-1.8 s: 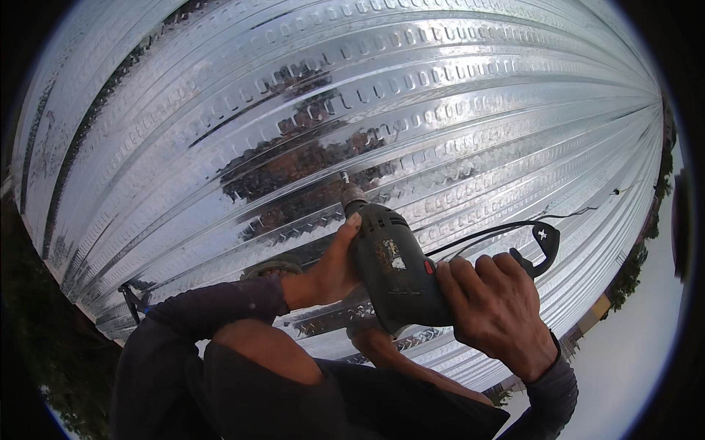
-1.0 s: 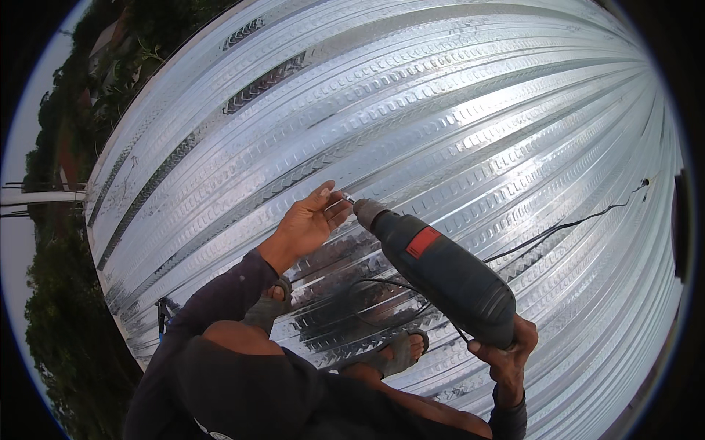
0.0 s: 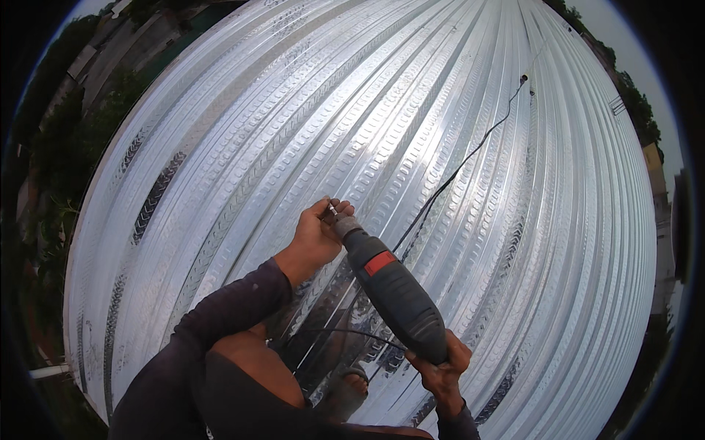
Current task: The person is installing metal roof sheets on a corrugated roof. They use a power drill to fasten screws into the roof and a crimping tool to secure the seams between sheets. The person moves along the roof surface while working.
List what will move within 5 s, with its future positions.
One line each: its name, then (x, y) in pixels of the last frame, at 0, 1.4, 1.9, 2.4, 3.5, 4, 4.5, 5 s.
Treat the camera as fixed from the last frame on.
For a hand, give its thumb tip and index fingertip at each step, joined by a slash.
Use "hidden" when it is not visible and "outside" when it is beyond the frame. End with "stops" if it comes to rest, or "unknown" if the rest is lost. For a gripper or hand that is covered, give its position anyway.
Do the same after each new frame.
dark gray corded power drill: (394, 293) (332, 179) (303, 163) (301, 159) (319, 147) (386, 153) (352, 260) (277, 281)
left hand: (325, 197)/(335, 202) (308, 193)/(317, 189) (320, 143)/(314, 128) (311, 119)/(308, 118) (325, 140)/(310, 128) (367, 172)/(346, 138) (299, 204)/(337, 239) (289, 218)/(310, 225)
right hand: (405, 355)/(427, 332) (355, 200)/(361, 170) (353, 185)/(352, 166) (364, 164)/(360, 144) (354, 143)/(339, 132) (418, 195)/(423, 170) (375, 311)/(400, 280) (484, 437)/(489, 434)

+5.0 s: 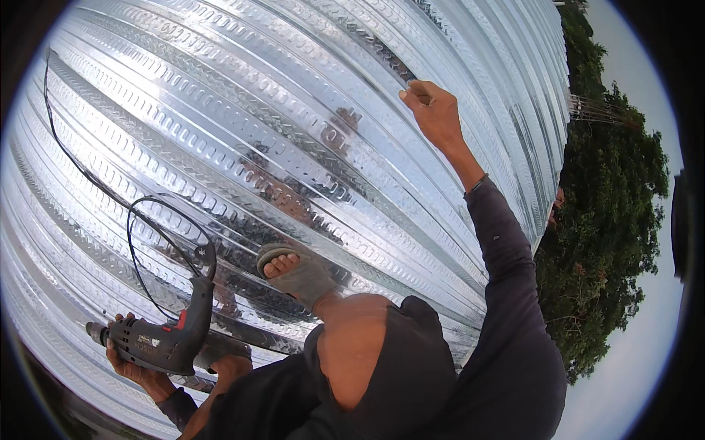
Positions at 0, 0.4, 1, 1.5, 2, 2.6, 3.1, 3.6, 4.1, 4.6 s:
dark gray corded power drill: (160, 341) (157, 349) (198, 345) (242, 348) (242, 364) (244, 355) (241, 363) (243, 361) (230, 364) (236, 370)
left hand: (110, 344)/(113, 319) (110, 363)/(112, 346) (172, 361)/(174, 346) (219, 366)/(213, 351) (225, 382)/(215, 365) (224, 376)/(213, 358) (223, 369)/(225, 357) (224, 366)/(228, 355) (218, 365)/(222, 355) (221, 373)/(223, 365)
right hand: (395, 100)/(399, 89) (219, 248)/(196, 223) (220, 315)/(187, 324) (247, 332)/(254, 323) (238, 345)/(243, 339) (249, 333)/(256, 332) (259, 360)/(234, 359) (259, 360)/(231, 356) (246, 373)/(230, 363) (252, 373)/(234, 365)

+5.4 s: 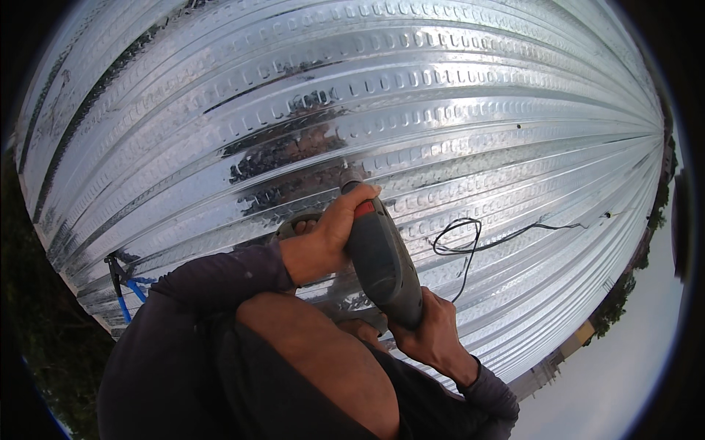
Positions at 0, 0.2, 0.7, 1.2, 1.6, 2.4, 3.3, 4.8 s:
dark gray corded power drill: (381, 255) (384, 257) (391, 267) (420, 229) (419, 237) (433, 220) (433, 236) (433, 236)
left hand: (375, 188)/(383, 215) (376, 191)/(385, 218) (401, 214)/(412, 230) (443, 217)/(432, 203) (438, 209)/(423, 194) (450, 186)/(428, 155) (390, 181)/(369, 167) (315, 224)/(310, 219)
right hand: (393, 318)/(406, 301) (391, 322)/(410, 302) (396, 337)/(411, 297) (399, 260)/(421, 245) (385, 244)/(412, 231) (408, 326)/(417, 331) (337, 354)/(332, 354) (350, 163)/(351, 157)

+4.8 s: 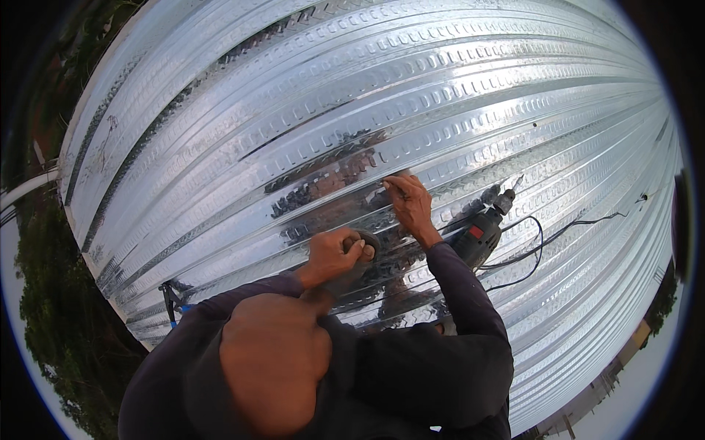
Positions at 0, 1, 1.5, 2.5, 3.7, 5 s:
blue-handled rivet / crimping tool: (172, 301) (164, 322) (170, 264) (354, 214) (374, 203) (380, 206)
left hand: (362, 243)/(357, 239) (192, 311)/(196, 319) (184, 288)/(192, 307) (326, 267)/(308, 265) (377, 191)/(377, 198) (377, 184)/(376, 194)
right hand: (387, 185)/(387, 180) (438, 201)/(435, 188) (341, 224)/(339, 191) (345, 241)/(347, 239) (340, 236)/(344, 238) (344, 227)/(345, 226)

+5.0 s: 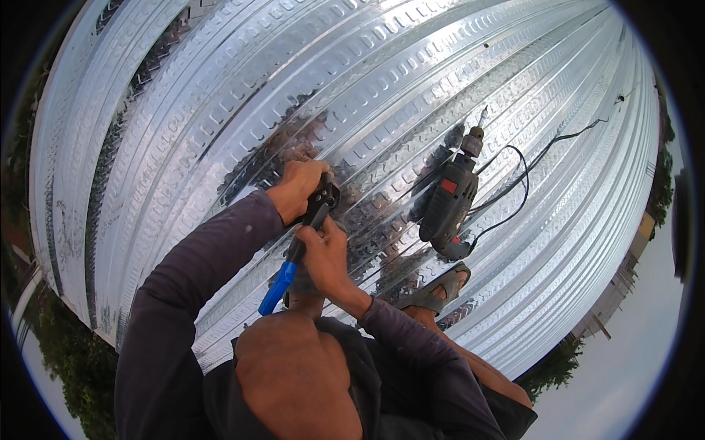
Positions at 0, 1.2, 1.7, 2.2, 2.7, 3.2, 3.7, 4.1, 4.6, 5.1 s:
blue-handled rivet / crimping tool: (311, 222) (305, 195) (313, 201) (309, 197) (317, 195) (306, 199) (316, 207) (311, 199) (311, 197) (322, 199)
left hand: (325, 164)/(328, 174) (270, 216)/(276, 227) (266, 228)/(274, 232) (267, 240)/(275, 235) (266, 236)/(276, 237) (271, 237)/(278, 240) (275, 232)/(282, 239) (274, 233)/(281, 236) (274, 235)/(283, 228) (280, 255)/(283, 236)
right hand: (301, 227)/(303, 225) (247, 243)/(249, 215) (246, 247)/(255, 217) (246, 247)/(259, 238) (254, 248)/(266, 236) (226, 264)/(246, 239) (236, 270)/(253, 224) (222, 259)/(252, 231) (225, 260)/(255, 231) (247, 253)/(250, 229)

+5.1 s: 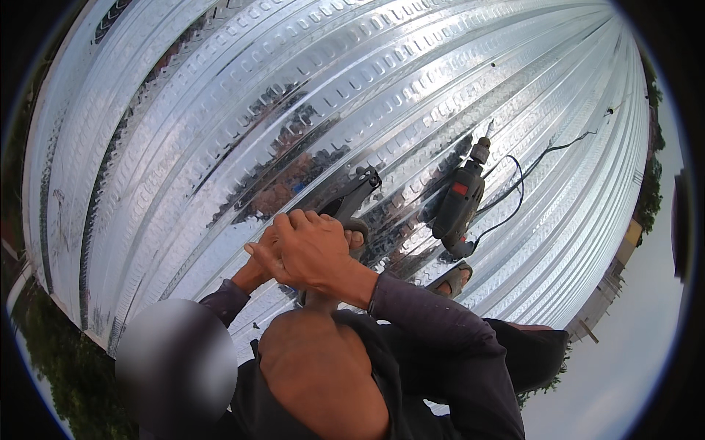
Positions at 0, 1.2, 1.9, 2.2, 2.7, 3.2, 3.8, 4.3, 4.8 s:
dark gray corded power drill: (459, 205) (426, 188) (409, 179) (408, 183) (481, 189) (564, 141) (559, 105) (553, 104) (556, 100)
blue-handled rivet / crimping tool: (352, 196) (353, 27) (398, 45) stops
left hand: (304, 250)/(307, 232) (327, 56)/(305, 81) (468, 99)/(454, 99) (473, 103)/(464, 105) (497, 94)/(491, 99) (518, 134)/(524, 135) (536, 100)/(541, 106) stops
right hand: (274, 247)/(277, 223) (438, 250)/(458, 211) (414, 244)/(438, 207) (423, 229)/(440, 209) (503, 238)/(512, 221) (582, 191)/(586, 166) (583, 142)/(574, 142) (577, 139)/(578, 138) (575, 141)/(576, 142)

